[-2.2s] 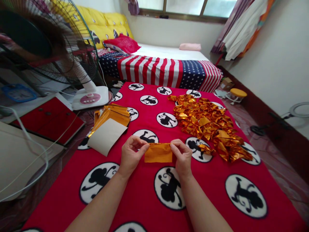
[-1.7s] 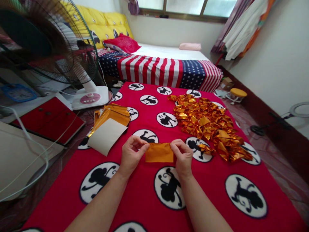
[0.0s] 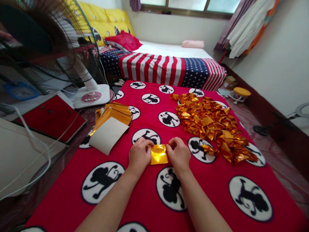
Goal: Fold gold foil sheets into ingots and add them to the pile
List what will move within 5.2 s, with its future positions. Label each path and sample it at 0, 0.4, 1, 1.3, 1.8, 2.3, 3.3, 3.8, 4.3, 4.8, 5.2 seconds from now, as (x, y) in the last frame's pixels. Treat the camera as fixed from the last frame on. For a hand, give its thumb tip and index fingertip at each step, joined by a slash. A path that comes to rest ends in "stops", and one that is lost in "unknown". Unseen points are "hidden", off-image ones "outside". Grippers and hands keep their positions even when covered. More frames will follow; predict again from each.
left hand: (148, 147)/(153, 148) (156, 144)/(152, 149) (156, 145)/(151, 149) (153, 145)/(150, 149) (150, 145)/(150, 148) (151, 146)/(147, 147) (155, 153)/(159, 148) (155, 155)/(159, 146) (155, 155)/(159, 148) (155, 154)/(160, 149) (155, 152)/(152, 138)
right hand: (170, 145)/(169, 146) (169, 144)/(165, 145) (163, 144)/(166, 145) (169, 144)/(168, 145) (141, 160)/(149, 140) (149, 167)/(161, 144) (154, 165)/(161, 146) (151, 164)/(153, 145) (147, 167)/(154, 147) (175, 150)/(176, 140) (167, 151)/(166, 145)

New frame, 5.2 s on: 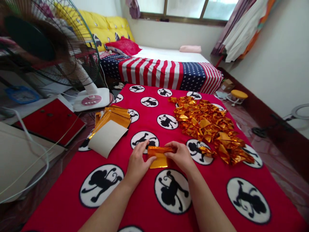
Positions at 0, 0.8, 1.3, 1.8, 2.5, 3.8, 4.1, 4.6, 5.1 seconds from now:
gold foil sheet: (157, 157) (156, 155) (157, 155) (157, 141) (155, 141) (156, 143) (156, 145) stops
left hand: (153, 154)/(151, 140) (148, 147)/(149, 150) (149, 147)/(150, 148) (143, 145)/(143, 143) (147, 145)/(145, 157) (148, 148)/(147, 154) (147, 151)/(145, 155) (147, 151)/(146, 153) (150, 150)/(146, 152)
right hand: (165, 153)/(164, 147) (166, 147)/(167, 152) (167, 147)/(166, 149) (171, 146)/(168, 146) (174, 144)/(170, 141) (166, 146)/(170, 144) (166, 150)/(165, 149) (163, 149)/(164, 150) (166, 150)/(165, 149)

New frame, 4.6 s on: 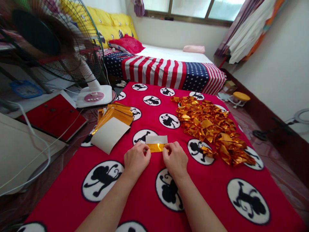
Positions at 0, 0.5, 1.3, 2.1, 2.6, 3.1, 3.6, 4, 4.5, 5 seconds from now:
gold foil sheet: (156, 144) (156, 144) (157, 143) (156, 143) (156, 144) (157, 142) (157, 144) (158, 145) (165, 143) (165, 145)
left hand: (149, 149)/(148, 151) (152, 149)/(147, 150) (150, 150)/(148, 150) (148, 149)/(147, 150) (143, 150)/(144, 150) (168, 168)/(162, 145) (151, 154)/(153, 139) (149, 152)/(153, 143) (152, 149)/(149, 136) (155, 151)/(155, 142)
right hand: (165, 148)/(165, 148) (168, 149)/(167, 148) (164, 150)/(166, 148) (157, 154)/(154, 144) (158, 160)/(162, 144) (160, 161)/(162, 145) (165, 156)/(166, 139) (169, 152)/(166, 150) (170, 149)/(169, 149) (172, 151)/(171, 149)

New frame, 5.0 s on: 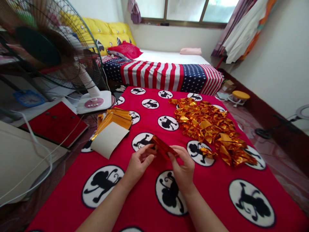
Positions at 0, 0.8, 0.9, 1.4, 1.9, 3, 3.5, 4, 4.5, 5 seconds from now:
gold foil sheet: (163, 148) (156, 155) (157, 158) (152, 160) (149, 157) (162, 156) (162, 155) (162, 152) stops
left hand: (153, 154)/(154, 145) (147, 150)/(152, 152) (149, 151)/(153, 154) (149, 149)/(155, 149) (140, 159)/(150, 152) (151, 165)/(161, 157) (153, 165)/(159, 161) (156, 154)/(158, 155) (155, 153)/(152, 155) (152, 150)/(152, 152)
right hand: (171, 154)/(169, 151) (165, 160)/(165, 149) (166, 157)/(167, 147) (170, 157)/(167, 143) (168, 159)/(159, 150) (174, 163)/(167, 158) (171, 167)/(168, 163) (171, 155)/(170, 159) (173, 156)/(172, 158) (173, 155)/(172, 158)

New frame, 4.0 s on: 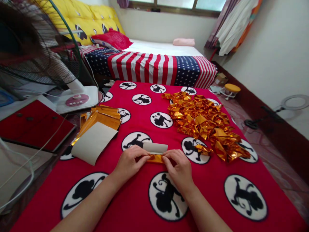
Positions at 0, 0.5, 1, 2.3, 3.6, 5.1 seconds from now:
left hand: (149, 156)/(150, 156) (148, 154)/(144, 156) (145, 151)/(145, 153) (142, 150)/(142, 153) (152, 150)/(147, 154) (147, 155)/(147, 153)
right hand: (165, 156)/(164, 160) (167, 156)/(166, 159) (168, 155)/(166, 158) (168, 155)/(168, 159) (161, 152)/(163, 156) (170, 162)/(163, 156)

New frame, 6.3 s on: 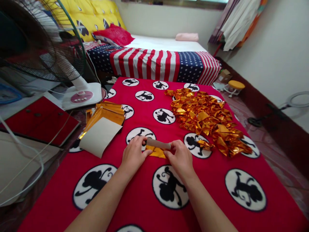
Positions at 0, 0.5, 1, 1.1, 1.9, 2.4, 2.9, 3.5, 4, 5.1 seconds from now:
gold foil sheet: (157, 148) (157, 150) (155, 135) (154, 135) (156, 134) (154, 134) (154, 135) (155, 134) (154, 135) (150, 133)
left hand: (149, 150)/(147, 141) (149, 152)/(145, 150) (146, 135)/(145, 134) (146, 135)/(144, 131) (148, 136)/(151, 135) (162, 145)/(168, 137) (152, 153)/(152, 136) (148, 151)/(152, 137) (150, 149)/(154, 137) (146, 132)/(147, 129)
right hand: (168, 150)/(169, 149) (167, 154)/(168, 154) (164, 135)/(166, 132) (164, 134)/(166, 131) (148, 147)/(149, 134) (156, 150)/(157, 136) (157, 149)/(159, 135) (140, 156)/(148, 136) (152, 152)/(158, 136) (170, 144)/(175, 132)

